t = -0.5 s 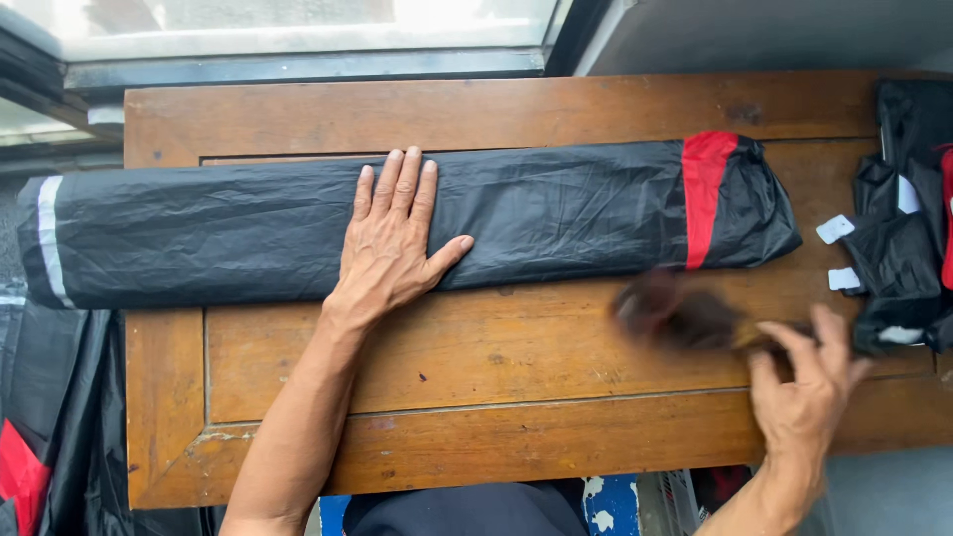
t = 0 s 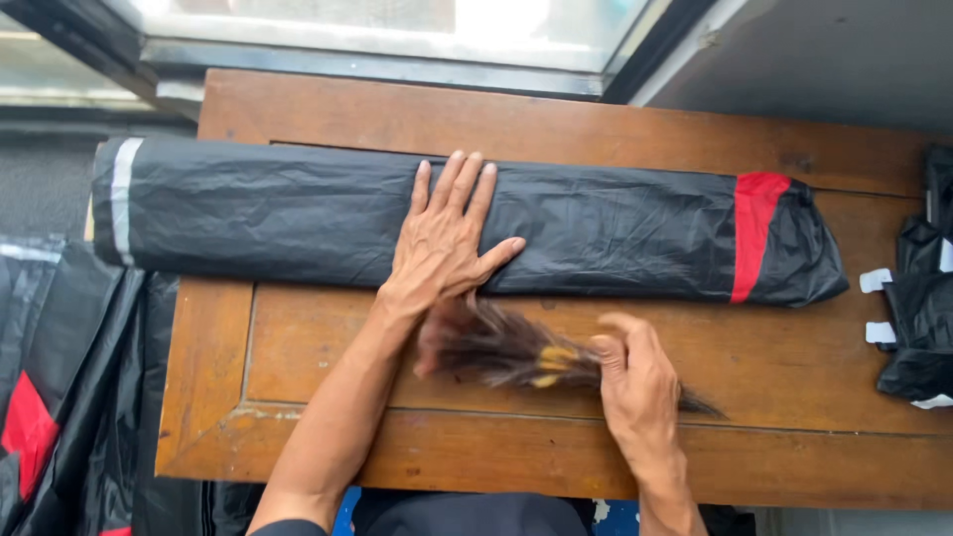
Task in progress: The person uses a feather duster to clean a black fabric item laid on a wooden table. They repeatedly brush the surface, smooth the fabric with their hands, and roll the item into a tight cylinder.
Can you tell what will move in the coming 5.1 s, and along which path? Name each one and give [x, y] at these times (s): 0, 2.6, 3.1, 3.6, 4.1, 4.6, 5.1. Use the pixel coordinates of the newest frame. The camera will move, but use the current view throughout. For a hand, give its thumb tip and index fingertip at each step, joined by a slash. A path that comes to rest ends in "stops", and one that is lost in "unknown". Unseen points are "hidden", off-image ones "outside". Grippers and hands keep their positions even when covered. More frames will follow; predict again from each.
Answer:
brown feather duster: [554, 360] [806, 323] [775, 323] [507, 306] [557, 291] [687, 306] [648, 299]
long folded black fabric with red and white stripes: [468, 228] [468, 228] [447, 257] [402, 267] [416, 266] [421, 266] [490, 259]
left hand: [520, 240]/[491, 165] [540, 273]/[510, 194] [522, 278]/[517, 206] [512, 300]/[503, 232] [528, 301]/[504, 221] [530, 297]/[505, 219] [605, 290]/[589, 221]
right hand: [604, 344]/[603, 323] [945, 280]/[943, 309] [741, 362]/[790, 330] [520, 337]/[505, 287] [587, 326]/[569, 276] [704, 336]/[706, 293] [652, 338]/[657, 295]

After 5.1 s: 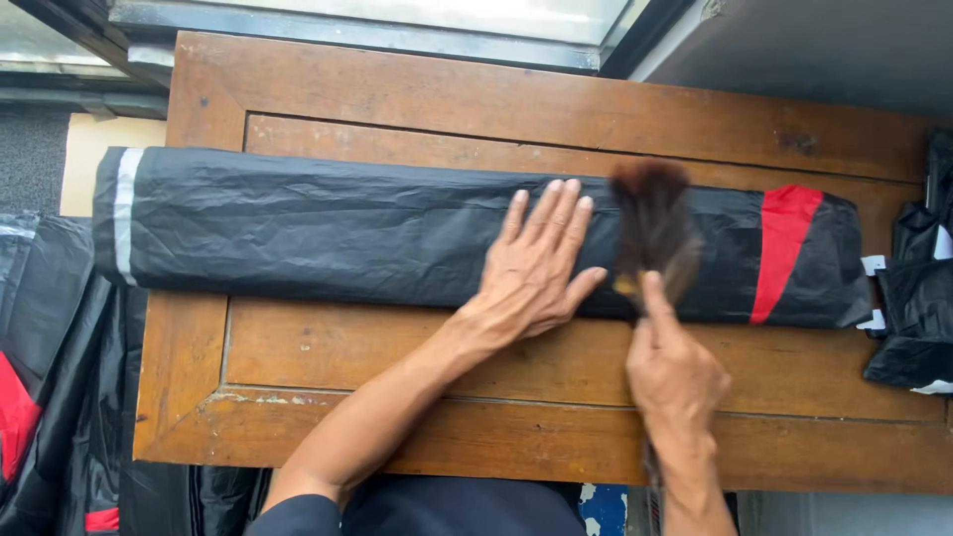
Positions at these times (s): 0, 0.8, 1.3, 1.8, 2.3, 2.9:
brown feather duster: [645, 283] [621, 271] [657, 259] [709, 271] [627, 260] [586, 269]
long folded black fabric with red and white stripes: [484, 238] [489, 233] [487, 234] [554, 242] [574, 240] [572, 238]
left hand: [602, 272]/[588, 200] [541, 248]/[534, 182] [538, 248]/[534, 180] [585, 258]/[577, 188] [550, 233]/[552, 175] [546, 231]/[545, 178]
right hand: [648, 322]/[654, 278] [634, 304]/[623, 251] [664, 295]/[671, 249] [709, 307]/[722, 266] [626, 300]/[627, 253] [591, 302]/[591, 255]

